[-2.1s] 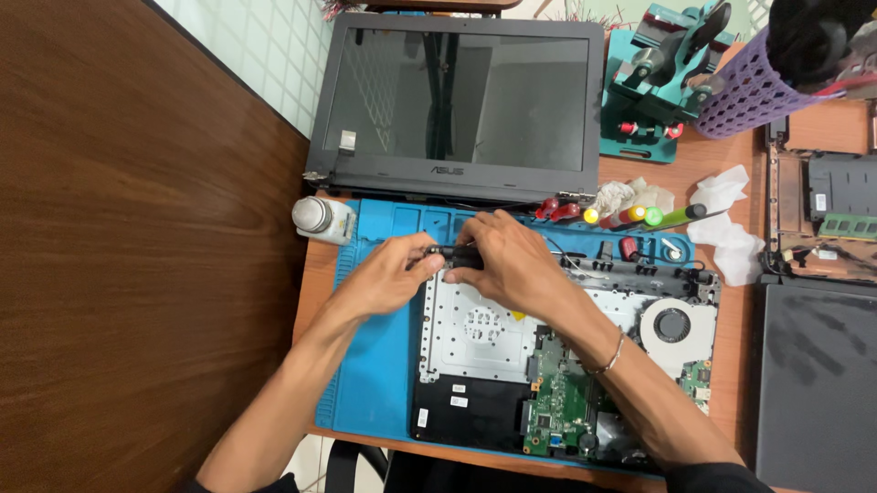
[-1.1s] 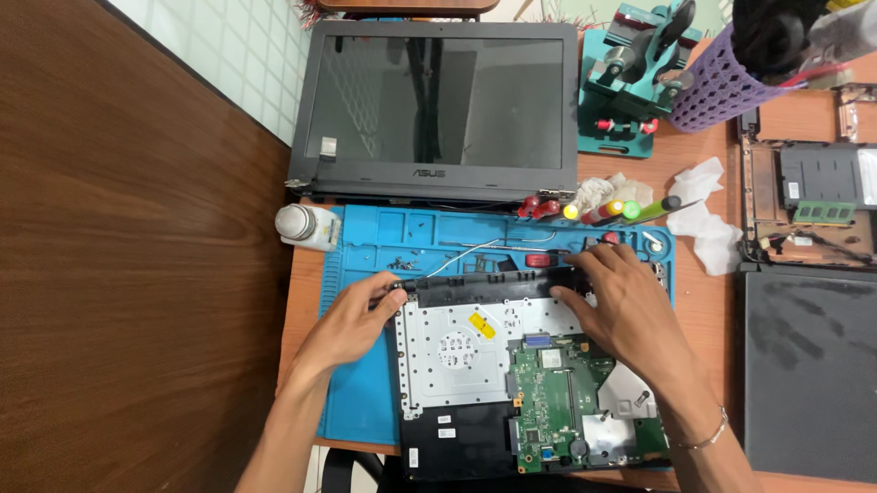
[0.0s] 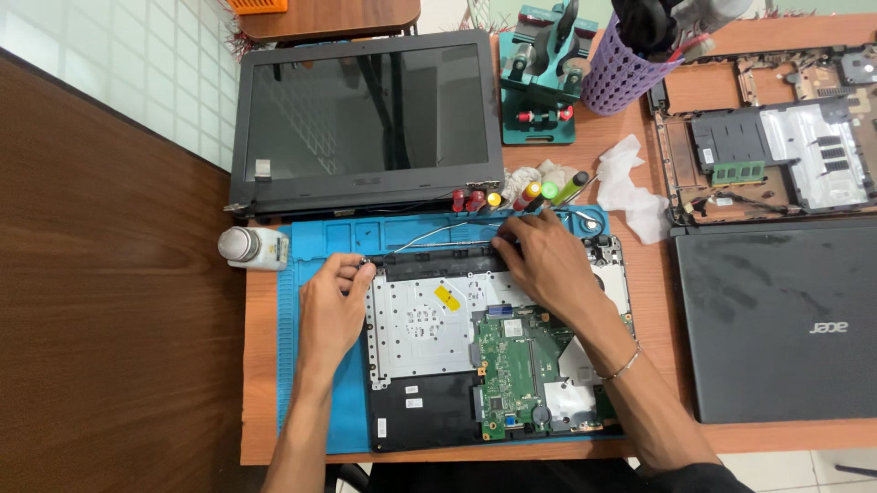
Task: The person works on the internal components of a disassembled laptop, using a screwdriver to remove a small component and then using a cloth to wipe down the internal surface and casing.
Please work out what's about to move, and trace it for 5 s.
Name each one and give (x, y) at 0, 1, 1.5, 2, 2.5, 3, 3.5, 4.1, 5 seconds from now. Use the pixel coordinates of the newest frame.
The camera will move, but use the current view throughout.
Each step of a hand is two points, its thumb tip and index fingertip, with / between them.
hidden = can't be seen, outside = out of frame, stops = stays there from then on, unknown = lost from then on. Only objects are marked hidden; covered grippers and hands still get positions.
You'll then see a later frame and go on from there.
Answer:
left hand: (371, 266)/(361, 260) (365, 277)/(357, 254) (367, 276)/(359, 251) (368, 276)/(360, 251) (379, 278)/(358, 253) (350, 285)/(354, 257) (365, 310)/(358, 294) (367, 313)/(362, 298) (391, 257)/(392, 253)
right hand: (496, 242)/(508, 237) (617, 267)/(624, 240) (616, 274)/(628, 245) (614, 275)/(627, 249) (612, 268)/(620, 253) (613, 269)/(621, 247) (612, 271)/(623, 246) (614, 270)/(624, 246) (605, 255)/(606, 243)

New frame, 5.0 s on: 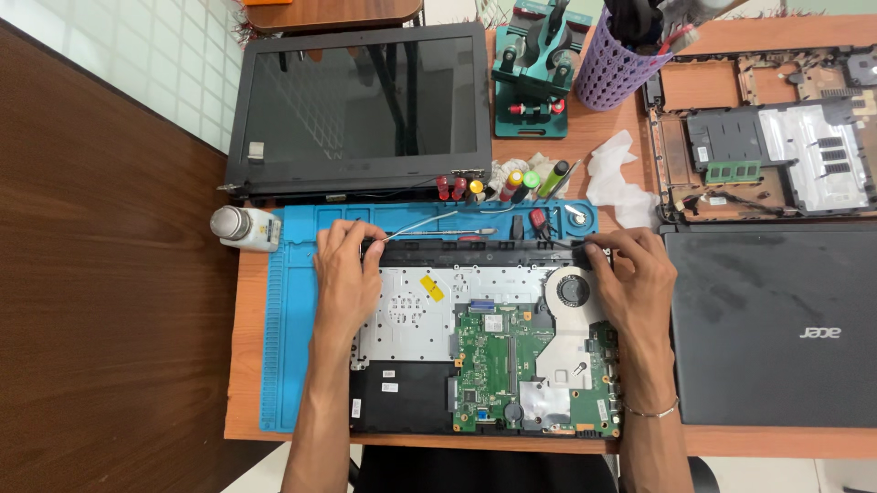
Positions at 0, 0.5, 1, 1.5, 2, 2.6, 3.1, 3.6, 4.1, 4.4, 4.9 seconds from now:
open laptop chassis with motherboard: (484, 337) (487, 338) (491, 336) (487, 330) (485, 330) (490, 327) stops
thin white cable: (432, 220) (434, 249) (436, 240) (428, 230) stops
left hand: (381, 244)/(383, 240) (388, 250)/(388, 245) (394, 253)/(392, 242) (531, 285)/(532, 263) (565, 280)/(567, 265) (556, 266)/(572, 256) (566, 264)/(576, 253) (559, 255)/(567, 240) (563, 251)/(566, 244) (574, 247)/(570, 243) (583, 245)/(574, 244)
right hand: (591, 248)/(593, 236) (587, 251)/(594, 240) (606, 263)/(605, 249) (598, 269)/(599, 252) (612, 271)/(600, 245) (626, 256)/(609, 240) (626, 261)/(599, 244) (643, 253)/(628, 232) (630, 256)/(607, 236) stops

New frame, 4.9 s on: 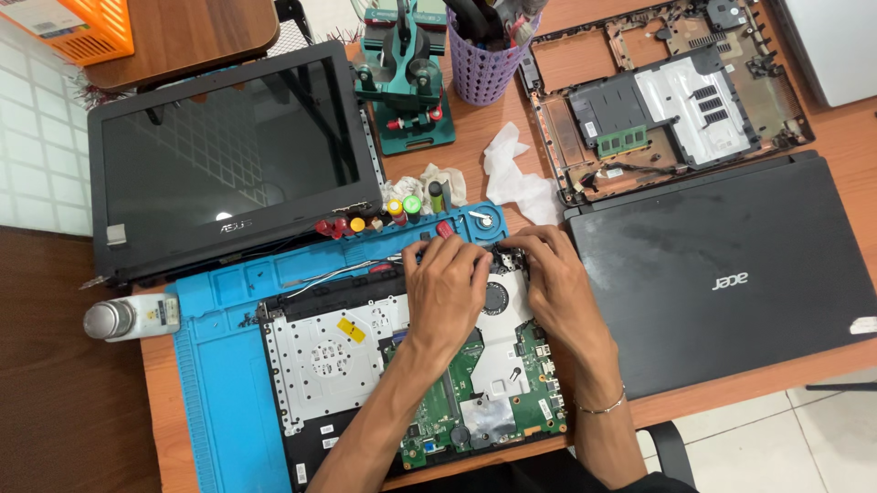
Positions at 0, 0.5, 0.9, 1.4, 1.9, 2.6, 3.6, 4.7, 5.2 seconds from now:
left hand: (489, 259)/(482, 259) (495, 273)/(494, 268) (476, 284)/(482, 271) (453, 281)/(452, 273) (444, 283)/(448, 271) (446, 281)/(448, 270) (443, 288)/(458, 274) (437, 283)/(439, 275) (411, 296)/(433, 283)
right hand: (535, 258)/(508, 242) (537, 259)/(507, 241) (536, 261)/(507, 248) (536, 272)/(501, 263) (530, 281)/(496, 266) (517, 279)/(490, 270) (520, 284)/(491, 272) (509, 296)/(473, 278) (512, 297)/(473, 279)

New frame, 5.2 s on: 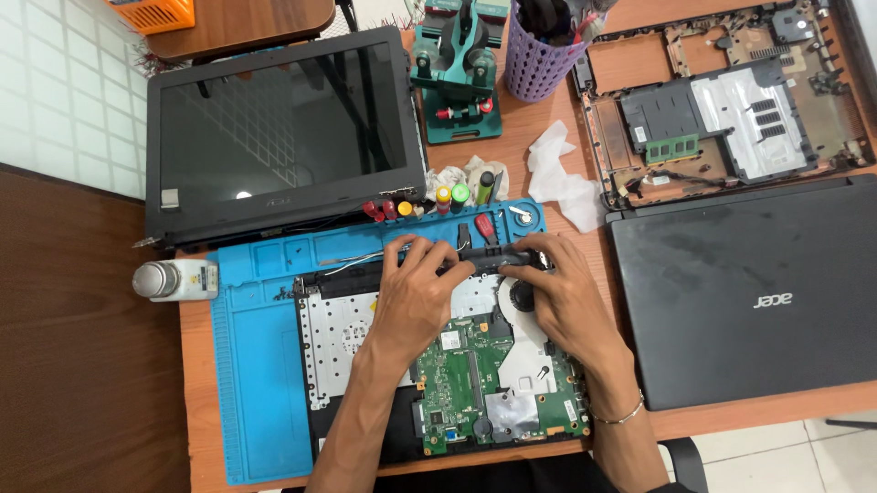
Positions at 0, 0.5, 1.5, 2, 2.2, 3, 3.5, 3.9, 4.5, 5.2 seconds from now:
left hand: (446, 280)/(469, 269) (455, 271)/(463, 257) (438, 284)/(460, 269) (449, 281)/(464, 270) (453, 284)/(468, 273) (460, 299)/(465, 283) (451, 292)/(449, 275) (442, 313)/(442, 301) (422, 314)/(434, 301) (450, 324)/(448, 308)
right hand: (546, 290)/(508, 269) (546, 291)/(508, 270) (527, 294)/(491, 273) (525, 292)/(488, 272) (525, 293)/(488, 271) (522, 294)/(484, 272) (525, 286)/(498, 268) (520, 283)/(502, 271) (515, 295)/(483, 275) (493, 300)/(482, 281)

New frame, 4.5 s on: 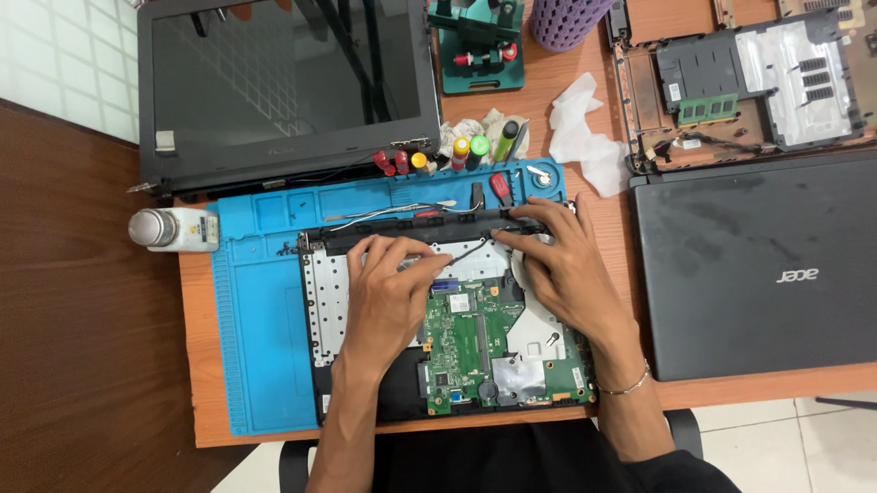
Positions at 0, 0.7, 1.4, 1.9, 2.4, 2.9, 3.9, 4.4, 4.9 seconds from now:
left hand: (433, 274)/(447, 261) (462, 285)/(461, 268) (469, 282)/(465, 281) (474, 281)/(467, 272) (473, 275)/(472, 249) (502, 264)/(497, 234) (534, 259)/(529, 221) (555, 251)/(547, 212) (486, 259)/(474, 261)
right hand: (531, 258)/(499, 235) (508, 262)/(497, 242) (510, 260)/(502, 240) (516, 259)/(509, 237) (545, 247)/(549, 210) (544, 247)/(545, 228) (586, 226)/(580, 204) (581, 225)/(586, 203) (568, 234)/(576, 203)

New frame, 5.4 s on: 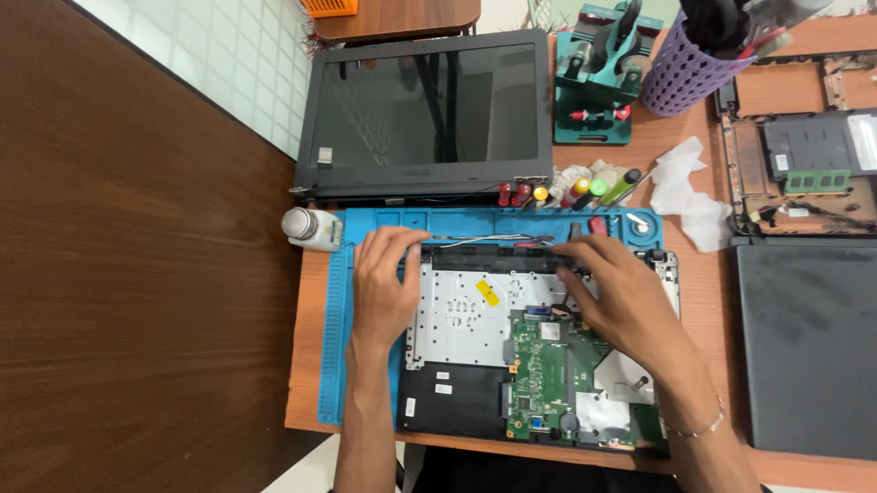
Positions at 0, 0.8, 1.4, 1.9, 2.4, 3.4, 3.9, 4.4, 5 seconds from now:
white tissue: (687, 196) (687, 196) (687, 196) (687, 196) (687, 196) (687, 196) (687, 196) (670, 157) (632, 231)
thin white cable: (477, 240) (435, 238) (438, 242) (452, 249) (485, 261) (533, 291) (535, 291) (537, 284) (498, 233)
left hand: (417, 248)/(426, 238) (402, 247)/(413, 237) (401, 252)/(417, 239) (409, 248)/(421, 237) (451, 253)/(444, 259) (529, 255)/(523, 261) (530, 254)/(524, 254) (528, 252)/(522, 253) (619, 274)/(616, 206)
right hand: (560, 276)/(558, 247) (453, 246)/(459, 240) (461, 253)/(461, 245) (482, 275)/(480, 261) (547, 265)/(552, 261) (670, 205)/(673, 195) (628, 191)/(634, 156) (637, 195)/(649, 167) (644, 225)/(645, 219)

